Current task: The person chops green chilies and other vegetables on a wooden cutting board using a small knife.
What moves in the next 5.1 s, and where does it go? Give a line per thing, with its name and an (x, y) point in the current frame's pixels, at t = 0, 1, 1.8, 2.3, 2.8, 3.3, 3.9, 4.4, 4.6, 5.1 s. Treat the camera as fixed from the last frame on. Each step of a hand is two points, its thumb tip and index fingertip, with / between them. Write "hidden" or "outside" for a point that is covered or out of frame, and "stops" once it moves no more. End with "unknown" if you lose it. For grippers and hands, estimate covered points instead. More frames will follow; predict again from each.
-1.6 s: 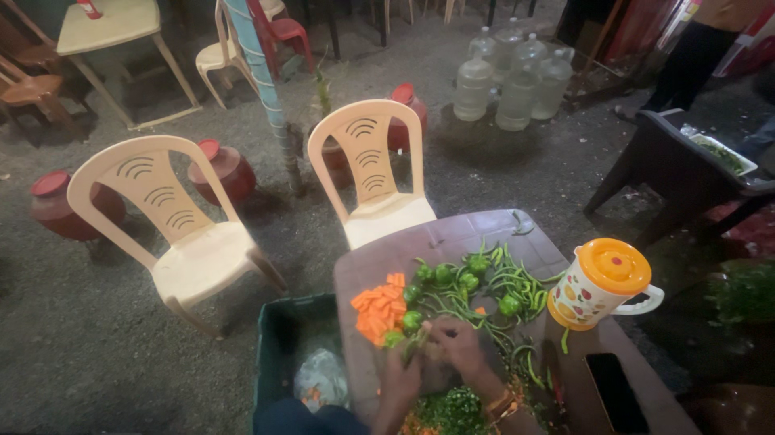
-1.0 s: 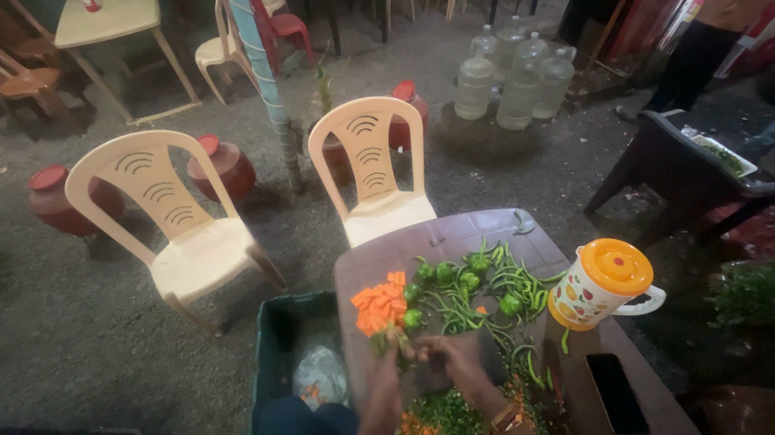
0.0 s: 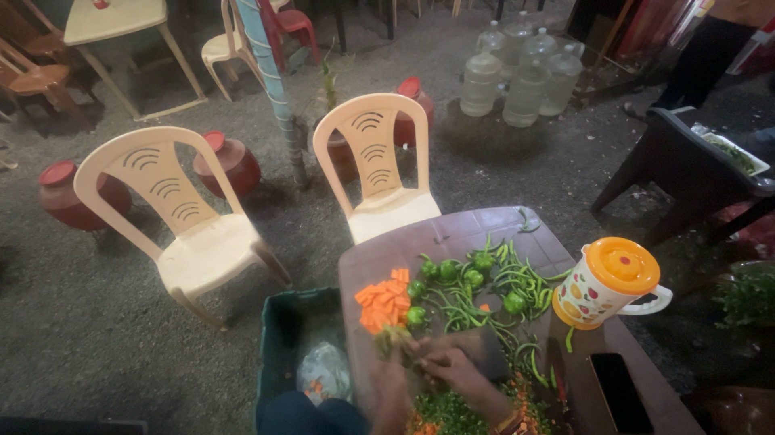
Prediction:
bunch of green chilies: (397, 342) (328, 344) (364, 358) (371, 356) (379, 358) (377, 355) (376, 352) (405, 346) (407, 349) (379, 345)
left hand: (395, 339)/(407, 342) (324, 330)/(334, 333) (376, 346)/(375, 355) (385, 348)/(384, 354) (395, 347)/(389, 353) unknown
right hand: (425, 366)/(420, 372) (369, 369)/(363, 353) (449, 292)/(461, 259) (465, 291)/(470, 285) (474, 255)/(480, 246) (461, 257)/(474, 252) (476, 264)/(478, 262) (428, 338)/(423, 340) (428, 339)/(428, 339) (416, 359)/(420, 356)

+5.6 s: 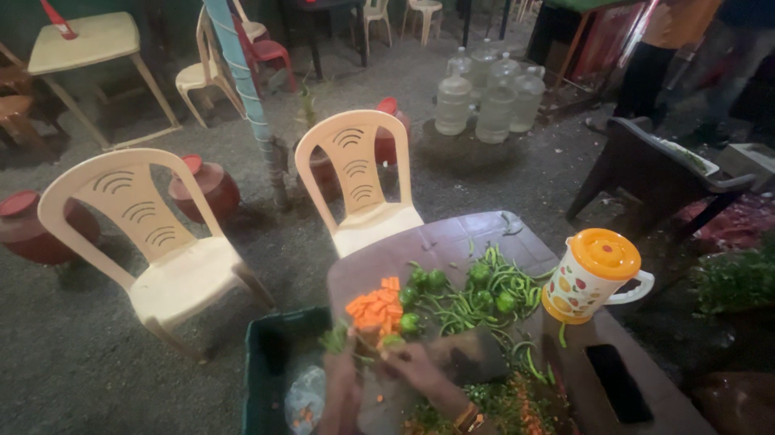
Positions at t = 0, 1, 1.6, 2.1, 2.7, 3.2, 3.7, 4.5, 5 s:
bunch of green chilies: (345, 343) (386, 352) (330, 350) (320, 348) (331, 347) (336, 350) (342, 351) (384, 350) (382, 346)
left hand: (353, 334)/(353, 327) (392, 348)/(397, 345) (338, 338)/(340, 338) (332, 329)/(335, 341) (348, 337)/(349, 346) (352, 337)/(349, 348) (360, 342)/(356, 344) (389, 337)/(397, 328) (382, 336)/(391, 334)
right hand: (385, 357)/(381, 364) (398, 367)/(405, 368) (395, 396)/(399, 400) (410, 355)/(406, 348) (490, 320)/(492, 315) (486, 307)/(483, 303) (467, 319)/(466, 312) (432, 323)/(429, 316) (414, 351)/(409, 353)

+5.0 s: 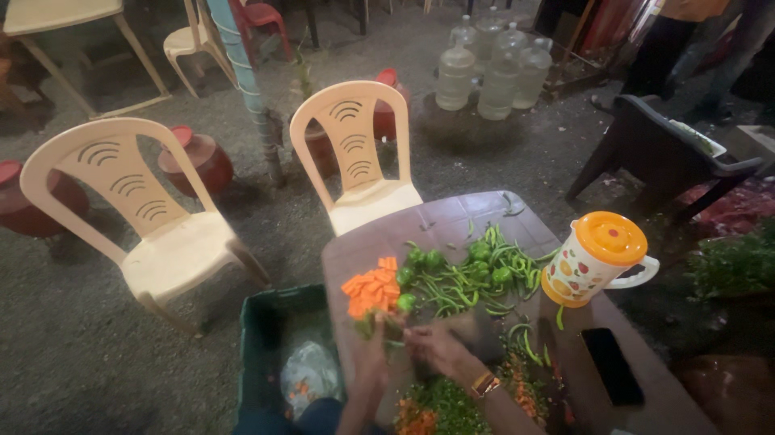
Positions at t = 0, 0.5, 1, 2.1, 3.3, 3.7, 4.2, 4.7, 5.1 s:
bunch of green chilies: (378, 329) (328, 324) (329, 324) (332, 331) (394, 329) (392, 333) (394, 333) (384, 332) (375, 333)
left hand: (379, 318)/(387, 316) (326, 306)/(336, 310) (332, 305)/(341, 315) (339, 313)/(348, 322) (405, 334)/(405, 331) (406, 339)/(407, 340) (406, 336)/(407, 339) (392, 328)/(399, 328) (382, 322)/(388, 314)
right hand: (410, 334)/(405, 336) (379, 338)/(378, 330) (483, 270)/(484, 269) (489, 250)/(494, 249) (407, 320)/(407, 310) (413, 318)/(408, 324) (420, 316)/(413, 320) (437, 307)/(424, 311) (423, 331)/(411, 336)

